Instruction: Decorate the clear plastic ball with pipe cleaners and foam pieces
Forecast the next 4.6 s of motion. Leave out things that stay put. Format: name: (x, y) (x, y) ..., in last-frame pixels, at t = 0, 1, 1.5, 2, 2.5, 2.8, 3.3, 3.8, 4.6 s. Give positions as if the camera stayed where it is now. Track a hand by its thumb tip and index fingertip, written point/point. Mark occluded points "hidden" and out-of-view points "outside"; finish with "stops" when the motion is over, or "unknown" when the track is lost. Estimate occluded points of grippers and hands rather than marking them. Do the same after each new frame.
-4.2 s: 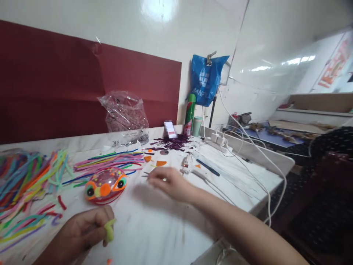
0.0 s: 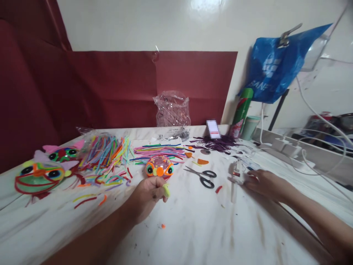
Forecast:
yellow pipe cleaner coil: (166, 191) (170, 194) (172, 191) (174, 193) (174, 196) (175, 191) (169, 188) (173, 198) (176, 192)
left hand: (166, 190)/(163, 196) (170, 192)/(167, 198) (171, 191)/(166, 196) (172, 194)/(171, 196) (173, 196)/(173, 199) (171, 190)/(169, 190) (167, 187)/(165, 190) (172, 198)/(171, 201) (171, 193)/(172, 195)
right hand: (246, 177)/(249, 179) (177, 191)/(173, 197) (171, 196)/(174, 198) (177, 197)/(180, 201) (179, 199)/(178, 202) (175, 194)/(180, 198) (184, 177)/(189, 183) (174, 196)/(176, 194) (179, 193)/(178, 190)

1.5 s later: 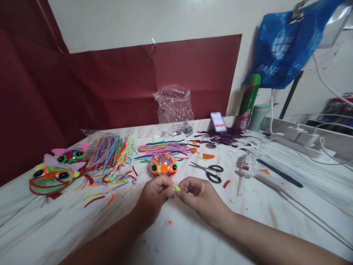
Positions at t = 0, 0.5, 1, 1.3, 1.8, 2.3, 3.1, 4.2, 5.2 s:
left hand: (175, 188)/(171, 193) (177, 191)/(176, 193) (178, 193)/(178, 196) (176, 187)/(174, 187) (172, 184)/(170, 187) (178, 195)/(177, 198) (176, 190)/(178, 192) (178, 193)/(181, 197) (176, 191)/(178, 198)
right hand: (176, 193)/(179, 195) (182, 194)/(185, 198) (184, 195)/(184, 199) (180, 191)/(185, 195) (189, 174)/(195, 179) (179, 193)/(182, 191) (184, 190)/(183, 187) (182, 193)/(182, 193) (181, 190)/(184, 196)

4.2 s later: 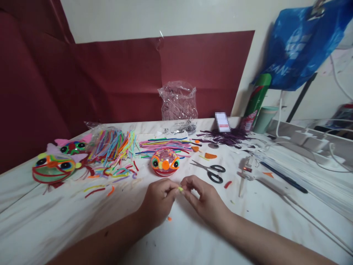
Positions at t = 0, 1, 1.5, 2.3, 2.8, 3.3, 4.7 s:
yellow pipe cleaner coil: (180, 189) (180, 186) (178, 185) (178, 185) (181, 185) (183, 182) (180, 184)
left hand: (178, 189)/(181, 194) (177, 188)/(178, 195) (177, 188)/(175, 194) (177, 183)/(175, 187) (178, 188)/(177, 191) (176, 182)/(175, 188) (181, 185)/(177, 186)
right hand: (183, 191)/(183, 190) (182, 187)/(184, 193) (180, 186)/(183, 192) (182, 182)/(181, 186) stops

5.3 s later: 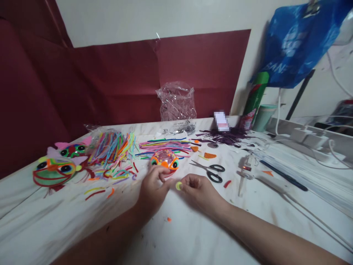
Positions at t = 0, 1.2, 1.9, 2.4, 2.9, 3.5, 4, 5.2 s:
white hot glue gun: (253, 170) (253, 170) (253, 170) (253, 171) (185, 177) (185, 180) stops
left hand: (169, 178)/(167, 173) (166, 168)/(153, 150) (165, 168)/(156, 151) (166, 171)/(156, 152) (167, 174)/(156, 153) stops
right hand: (178, 184)/(185, 190) (218, 163)/(214, 163) (257, 160)/(255, 159) (262, 178)/(265, 180) (195, 185)/(194, 188) (192, 190)/(195, 194) (194, 191)/(196, 195) (195, 191)/(197, 196)

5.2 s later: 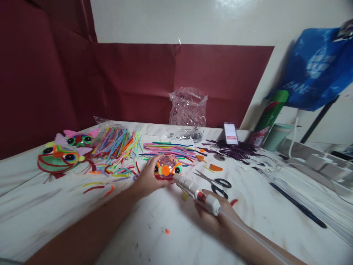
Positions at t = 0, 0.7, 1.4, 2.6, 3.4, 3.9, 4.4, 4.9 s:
yellow pipe cleaner coil: (184, 196) (184, 196) (184, 196) (180, 180) (182, 180) (182, 181) (179, 178) (180, 178)
white hot glue gun: (198, 194) (198, 194) (255, 180) (255, 186) stops
clear plastic ball with eyes and orange nose: (167, 167) (168, 167) (166, 167) (169, 168) (174, 172) (174, 173) (171, 170) (173, 170)
left hand: (171, 181)/(163, 155) (171, 181)/(164, 155) (170, 177)/(161, 155) (171, 180)/(165, 156) (175, 182)/(171, 159) (175, 184)/(172, 160) (171, 177)/(168, 158) (173, 178)/(169, 158)
right hand: (200, 204)/(202, 211) (199, 205)/(202, 212) (258, 185)/(259, 188) (179, 178)/(182, 180) (181, 180)/(184, 181) (182, 180)/(185, 182) (185, 176)/(185, 176) (183, 181)/(183, 186)

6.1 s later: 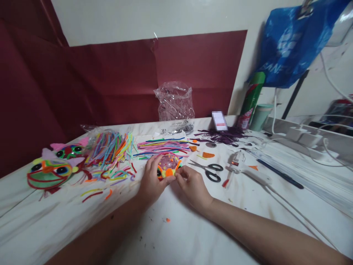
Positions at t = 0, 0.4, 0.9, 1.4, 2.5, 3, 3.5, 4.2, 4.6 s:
yellow pipe cleaner coil: (174, 172) (170, 171) (171, 172) (171, 172) (173, 173) (172, 171) (172, 172) (174, 170) (172, 164)
left hand: (173, 174)/(163, 155) (165, 168)/(158, 154) (169, 169)/(160, 154) (168, 169)/(160, 154) (157, 163)/(161, 156) (167, 169)/(161, 155) (169, 170)/(160, 156) (169, 180)/(161, 153) (168, 179)/(159, 155)
right hand: (178, 175)/(177, 179) (178, 168)/(177, 163) (174, 170)/(175, 158) (174, 170)/(174, 159) (174, 172)/(176, 160) (174, 172)/(176, 160) (173, 170)/(175, 160) (181, 163)/(177, 158) (181, 174)/(174, 162)

